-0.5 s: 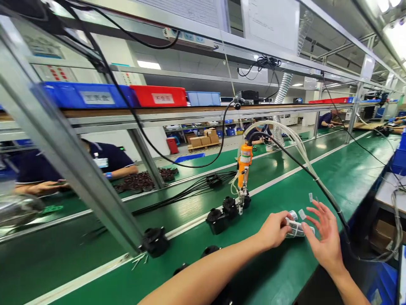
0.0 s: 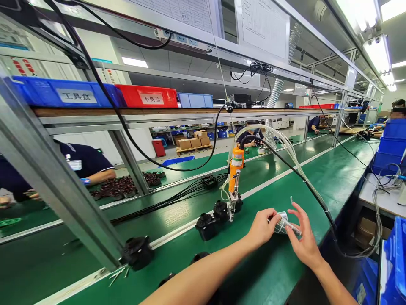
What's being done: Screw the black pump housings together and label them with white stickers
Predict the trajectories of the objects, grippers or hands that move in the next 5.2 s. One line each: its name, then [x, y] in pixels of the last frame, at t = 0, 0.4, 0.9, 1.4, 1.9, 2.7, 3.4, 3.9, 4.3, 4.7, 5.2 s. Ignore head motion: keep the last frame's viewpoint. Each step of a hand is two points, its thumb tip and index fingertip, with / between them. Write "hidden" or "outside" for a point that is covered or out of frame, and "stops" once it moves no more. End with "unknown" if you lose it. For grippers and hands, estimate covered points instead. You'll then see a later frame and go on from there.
white sticker sheet: [283, 224] [284, 225] [283, 228] [283, 228] [281, 231] [274, 234] [237, 239] stops
black pump housing: [206, 226] [206, 226] [206, 226] [206, 226] [206, 226] [206, 226] [199, 246] [200, 247] [199, 247] [199, 246] [187, 254]
small white sticker: hidden hidden hidden hidden hidden hidden [200, 242] [199, 249] [199, 249] [199, 252] hidden
small white sticker: [291, 200] [291, 200] [292, 199] [292, 199] [291, 198] [295, 198] [205, 207] [206, 210] [206, 210] [209, 209] [216, 203]
left hand: [281, 216]/[280, 225] [282, 222]/[280, 224] [283, 223]/[282, 224] [284, 218]/[281, 223] [284, 225]/[284, 222] [262, 221]/[267, 218] [197, 225]/[204, 209] [200, 224]/[205, 212] [200, 225]/[206, 212] [199, 227]/[205, 213] [201, 223]/[206, 198]
right hand: [290, 225]/[295, 206] [288, 228]/[294, 208] [289, 225]/[296, 206] [288, 225]/[295, 205] [287, 226]/[294, 205] [287, 223]/[297, 203] [207, 231]/[210, 208] [205, 239]/[209, 213] [205, 241]/[207, 215] [204, 247]/[207, 214] [218, 225]/[219, 205]

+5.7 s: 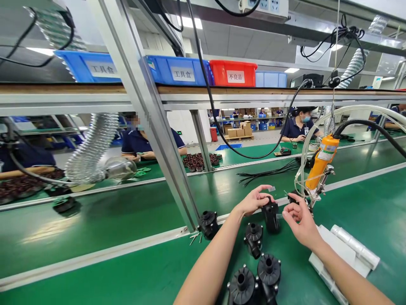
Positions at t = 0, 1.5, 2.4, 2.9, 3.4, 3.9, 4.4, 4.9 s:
black pump housing: [271, 216] [273, 219] [273, 221] [272, 236] stops
black pump housing: [294, 198] [294, 198] [294, 198] [294, 198] [275, 201] [274, 211] [277, 210] [275, 207]
small white sticker: [286, 193] [280, 197] [284, 195] hidden hidden hidden [280, 214] [276, 216]
small white sticker: [271, 189] [274, 192] [273, 193] [285, 199] [278, 195] [273, 192] [277, 189] [276, 189]
left hand: [271, 200]/[273, 188] [271, 203]/[275, 193] [270, 205]/[275, 193] [271, 225]/[286, 204] [277, 205]/[272, 182] [269, 210]/[274, 192] [272, 207]/[276, 191] [269, 206]/[274, 189]
right hand: [285, 210]/[289, 195] [276, 215]/[283, 200] [276, 219]/[284, 197] [319, 210]/[322, 205] [302, 192]/[304, 192] [281, 213]/[277, 208] [281, 206]/[285, 216] [278, 209]/[282, 219]

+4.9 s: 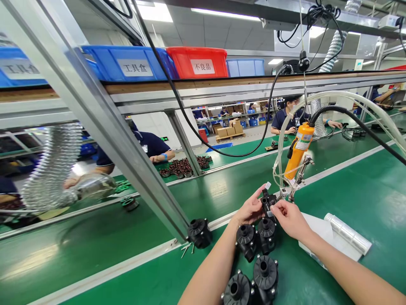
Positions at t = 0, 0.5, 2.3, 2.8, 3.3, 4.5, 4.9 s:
black pump housing: [199, 233] [199, 233] [199, 233] [199, 233] [199, 233] [199, 233] [223, 231]
small white sticker: [268, 186] [268, 184] hidden hidden [274, 228] [242, 222] [241, 198]
right hand: [271, 207]/[277, 216] [273, 206]/[277, 213] [255, 200]/[257, 177] [258, 182]/[265, 170] [266, 184]/[270, 180] [243, 220]/[247, 221] [246, 202]/[246, 204]

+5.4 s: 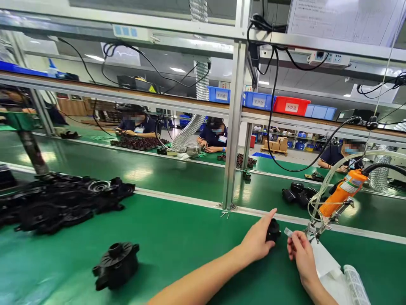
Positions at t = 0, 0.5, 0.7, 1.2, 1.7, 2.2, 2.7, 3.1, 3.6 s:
black pump housing: [273, 230] [273, 234] [274, 237] [277, 244] stops
small white sticker: [288, 232] [289, 231] [285, 239] [279, 246] [276, 246] [276, 248] stops
left hand: [271, 248]/[275, 212] [280, 244]/[274, 217] [277, 236]/[272, 215] [272, 238]/[274, 217] stops
right hand: [292, 235]/[291, 242] [295, 232]/[292, 237] [290, 235]/[288, 243] [283, 241]/[283, 251] [281, 242]/[280, 251] [276, 245]/[280, 242] [280, 245]/[276, 239] [280, 248]/[277, 240] [279, 250]/[278, 241]

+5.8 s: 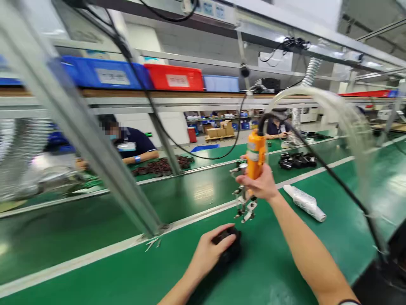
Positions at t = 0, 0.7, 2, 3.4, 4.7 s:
orange electric screwdriver: hidden [235, 164] [251, 161] [257, 159] [262, 157]
black pump housing: [228, 243] [230, 247] [230, 245] [225, 244] [219, 247]
left hand: [234, 238]/[233, 230] [240, 240]/[240, 233] [245, 248]/[240, 233] [240, 245]/[240, 221] [242, 250]/[236, 232]

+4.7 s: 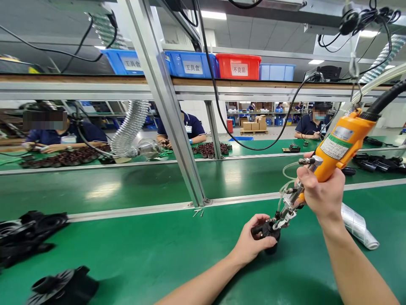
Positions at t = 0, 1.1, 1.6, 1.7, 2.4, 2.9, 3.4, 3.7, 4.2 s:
orange electric screwdriver: [335, 151] [318, 155] [357, 148] [369, 146] [336, 150] [339, 149] [304, 154] [303, 157] [359, 151]
black pump housing: [266, 235] [268, 230] [287, 199] stops
black pump housing: [62, 288] [62, 288] [62, 288] [62, 288] [266, 243] [268, 238] [269, 240] [270, 239] [274, 243]
left hand: [277, 243]/[269, 223] [273, 239]/[267, 218] [227, 249]/[233, 235] [176, 245]/[179, 228] [272, 238]/[269, 227] [277, 237]/[275, 228] [278, 238]/[279, 231] [277, 236]/[277, 230] [271, 255]/[276, 219]
right hand: [295, 168]/[306, 162] [286, 169]/[301, 162] [316, 165]/[326, 159] [323, 164]/[332, 158] [298, 170]/[308, 162] [304, 168]/[310, 161] [271, 177]/[288, 177] [271, 177]/[288, 173] [325, 161]/[331, 165]

